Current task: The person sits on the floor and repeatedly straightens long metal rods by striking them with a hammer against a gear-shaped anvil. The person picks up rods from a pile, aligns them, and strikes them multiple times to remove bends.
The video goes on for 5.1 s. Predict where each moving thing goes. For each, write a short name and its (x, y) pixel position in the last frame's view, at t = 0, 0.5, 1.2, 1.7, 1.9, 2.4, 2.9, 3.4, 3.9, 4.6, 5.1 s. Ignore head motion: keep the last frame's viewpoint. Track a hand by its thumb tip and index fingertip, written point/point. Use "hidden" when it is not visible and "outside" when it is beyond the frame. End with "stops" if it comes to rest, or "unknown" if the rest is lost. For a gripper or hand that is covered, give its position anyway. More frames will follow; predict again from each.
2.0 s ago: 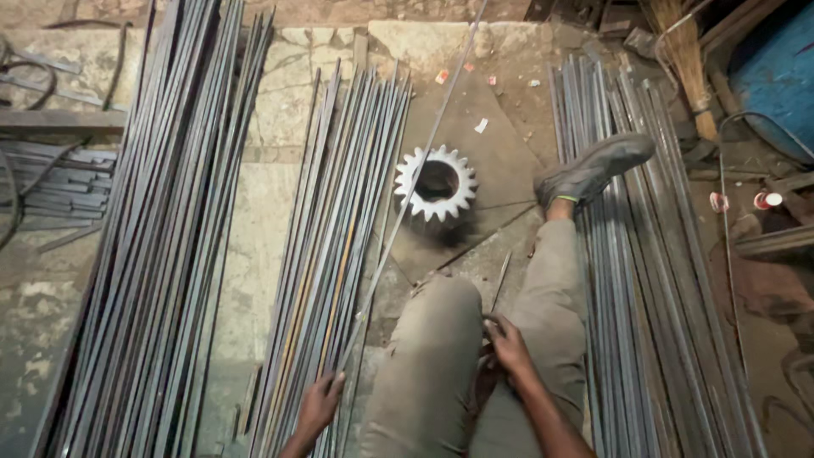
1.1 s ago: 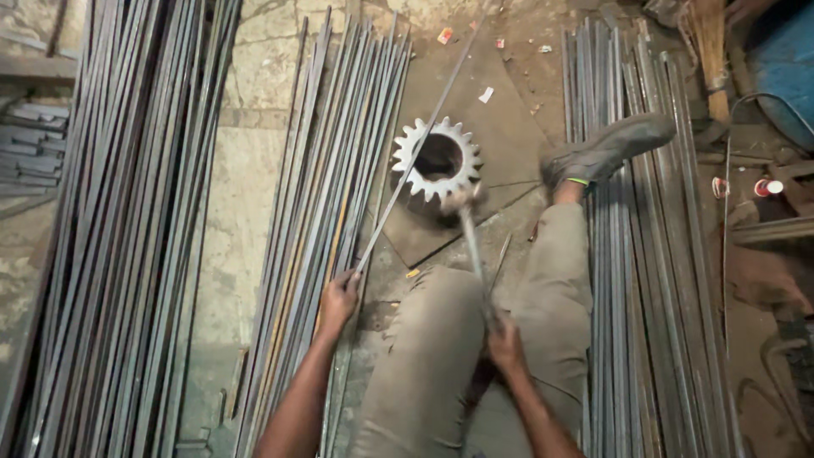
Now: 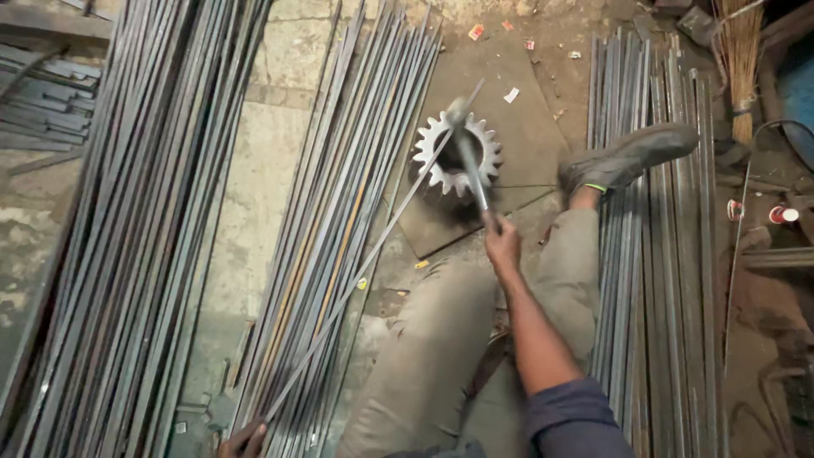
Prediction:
metal-handled hammer: (472, 165) (496, 216) (494, 224) (494, 211) (496, 213) (497, 218) (498, 214) (525, 198) (497, 168) (495, 196) (492, 178)
long square metal rod: (371, 258) (442, 152) (505, 128) (656, 103) (661, 97) (662, 102) (504, 138) (463, 112) (472, 99) (456, 143) (589, 95)
left hand: (271, 409)/(272, 405) (363, 296)/(356, 278) (498, 155)/(509, 157) (659, 174)/(687, 191) (655, 167)/(677, 198) (664, 146)/(682, 191) (474, 230)/(470, 249) (422, 218)/(425, 235) (436, 191)/(434, 205) (389, 296)/(390, 315) (577, 187)/(585, 164)
right hand: (490, 212)/(492, 214) (506, 265)/(505, 269) (503, 263)/(501, 272) (514, 263)/(500, 270) (515, 266)/(499, 275) (517, 264)/(501, 278) (506, 262)/(494, 282) (532, 253)/(513, 268) (510, 219)/(497, 241) (503, 243)/(494, 262) (500, 261)/(494, 273)

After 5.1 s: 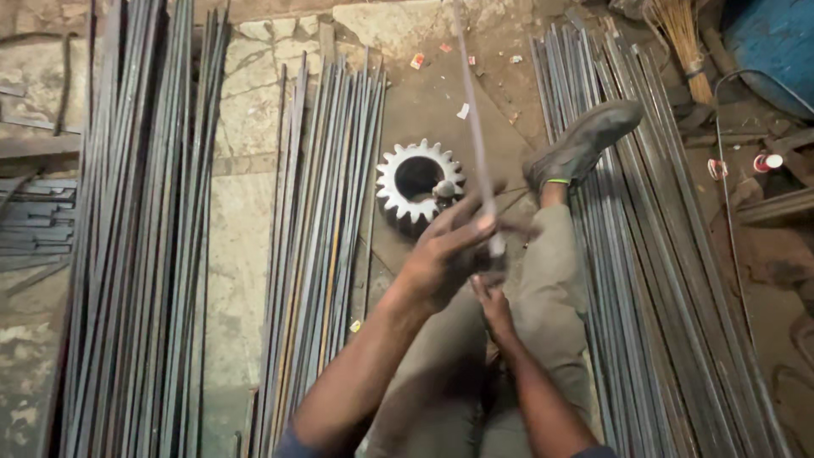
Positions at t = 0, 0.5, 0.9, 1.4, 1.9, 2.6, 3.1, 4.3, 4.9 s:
metal-handled hammer: (452, 201) (447, 205) (447, 201) (457, 251) (481, 196) (462, 260) (490, 341) (494, 335) (494, 335)
long square metal rod: (476, 127) (537, 106) (521, 89) (410, 159) (416, 147) (410, 139) (417, 219) (591, 241) (580, 263)
left hand: (482, 222)/(500, 189) (546, 161)/(575, 107) (526, 143)/(567, 158) (388, 269)/(396, 275) (372, 281)/(376, 297) (363, 320)/(363, 326) (365, 407)/(367, 400) (507, 413)/(494, 420) (509, 403)/(494, 414)
right hand: (477, 282)/(477, 293) (475, 291)/(477, 288) (475, 284)/(476, 286) (478, 292)/(477, 313) (491, 248)/(486, 266) (480, 273)/(488, 299) (467, 253)/(461, 261) (608, 386)/(600, 389) (608, 408)/(606, 407)

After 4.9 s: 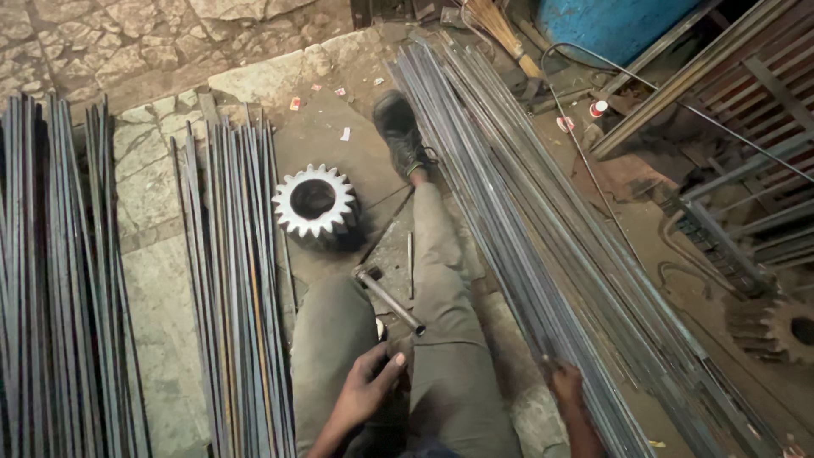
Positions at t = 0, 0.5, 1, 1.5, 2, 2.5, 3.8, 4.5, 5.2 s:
metal-handled hammer: (389, 300) (389, 300) (370, 325) (362, 300) (362, 299) (366, 304) (355, 291) (354, 291) hidden
long square metal rod: hidden hidden (77, 346) (110, 382) (102, 377) (203, 341) (269, 110) (269, 105) (278, 185)
left hand: (402, 358)/(396, 373) (338, 335)/(333, 333) (129, 435)/(120, 439) outside outside outside (276, 163)/(299, 156) (270, 146)/(304, 154) (301, 290)/(308, 302)
right hand: (543, 355)/(543, 356) (526, 270)/(536, 271) (388, 322)/(383, 307) (382, 295)/(380, 278) (382, 297)/(384, 282) (389, 300)/(388, 283) (384, 295)/(389, 286) (385, 296)/(391, 288) (386, 313)/(380, 296)

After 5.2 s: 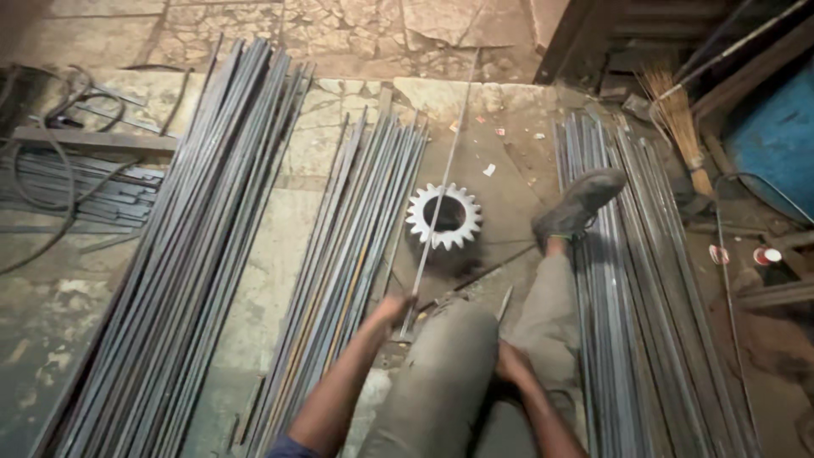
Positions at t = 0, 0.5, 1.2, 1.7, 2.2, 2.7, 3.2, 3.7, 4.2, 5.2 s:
metal-handled hammer: hidden hidden (512, 208) (471, 175) (461, 244) (470, 237) (480, 276) (481, 274) (483, 272) (492, 288)
long square metal rod: (441, 193) (455, 167) (438, 185) (423, 223) (418, 233) (405, 295) (406, 258) (436, 259) (419, 243) (466, 161)
left hand: (420, 293)/(418, 306) (405, 296)/(400, 292) (386, 291)/(390, 300) (363, 364)/(367, 378) (345, 397)/(349, 414) outside (319, 434)/outside (445, 347)/(424, 331) (349, 407)/(335, 411) (420, 259)/(424, 268)
right hand: (484, 352)/(483, 333) (479, 357)/(473, 341) (501, 272)/(498, 263) (475, 229)/(471, 236) (469, 285)/(472, 292) (476, 271)/(481, 276) (491, 313)/(496, 318) (506, 299)/(501, 307) (495, 311)/(497, 323) (504, 322)/(495, 340)

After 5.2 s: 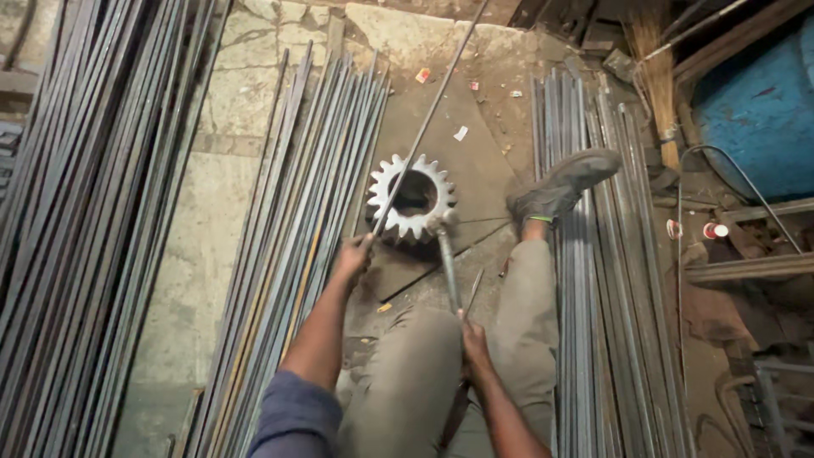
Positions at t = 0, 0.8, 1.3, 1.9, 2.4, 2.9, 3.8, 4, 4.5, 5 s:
metal-handled hammer: (449, 270) (533, 183) (525, 145) (507, 140) (500, 174) (667, 200) (687, 199) (688, 230) (450, 227) (546, 174)
long square metal rod: (427, 122) (304, 335) (297, 357) (298, 365) (309, 354) (320, 365) (319, 362) (296, 362) (270, 376) (259, 392)
left hand: (372, 234)/(376, 243) (255, 413)/(252, 411) (238, 453)/(239, 447) outside outside outside (245, 453)/outside (233, 440)/outside outside outside
right hand: (460, 306)/(450, 323) (487, 265)/(479, 256) (505, 231)/(486, 231) (483, 220)/(473, 233) (499, 235)/(486, 252) (567, 257)/(543, 236) (649, 248)/(596, 229) (665, 268)/(605, 239) (471, 257)/(474, 272) (515, 234)/(505, 244)

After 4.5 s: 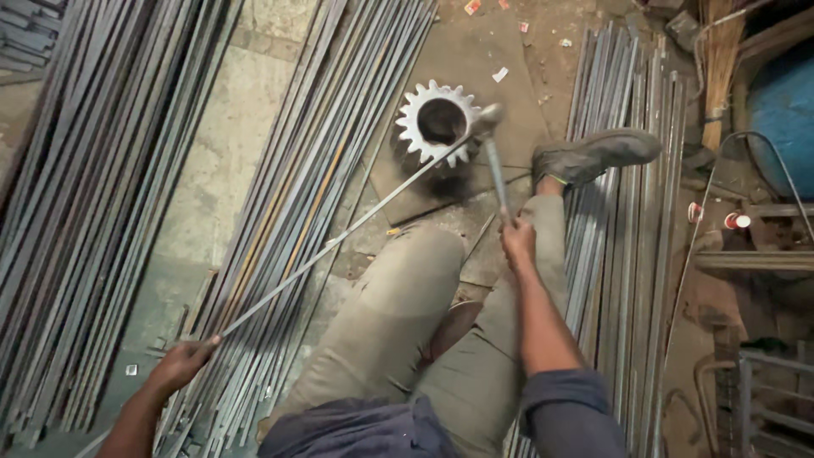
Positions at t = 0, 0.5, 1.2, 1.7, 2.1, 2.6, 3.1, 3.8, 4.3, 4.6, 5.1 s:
metal-handled hammer: (496, 172) (621, 129) (531, 203) (645, 149) (511, 163) (525, 161) (691, 124) (502, 196) (497, 198) (488, 145) (498, 195)
long square metal rod: (293, 277) (281, 289) (319, 254) (287, 276) (290, 280) (283, 277) (285, 279) (306, 229) (381, 238) (444, 256) (317, 226)
left hand: (225, 337)/(205, 365) (212, 343)/(194, 368) (289, 278)/(289, 281) (227, 335)/(229, 311) (220, 343)/(213, 329) (217, 335)/(212, 320) (212, 342)/(215, 322) (281, 248)/(269, 253) (454, 187)/(442, 191) (505, 211)/(489, 187) (327, 227)/(328, 221)
right hand: (510, 206)/(509, 223) (568, 188)/(553, 197) (528, 237)/(510, 255) (589, 219)/(566, 220) (521, 204)/(516, 226) (521, 209)/(523, 214) (621, 198)/(598, 199) (508, 235)/(506, 258) (503, 239)/(504, 248) (501, 245)/(506, 248) (506, 235)/(497, 256)

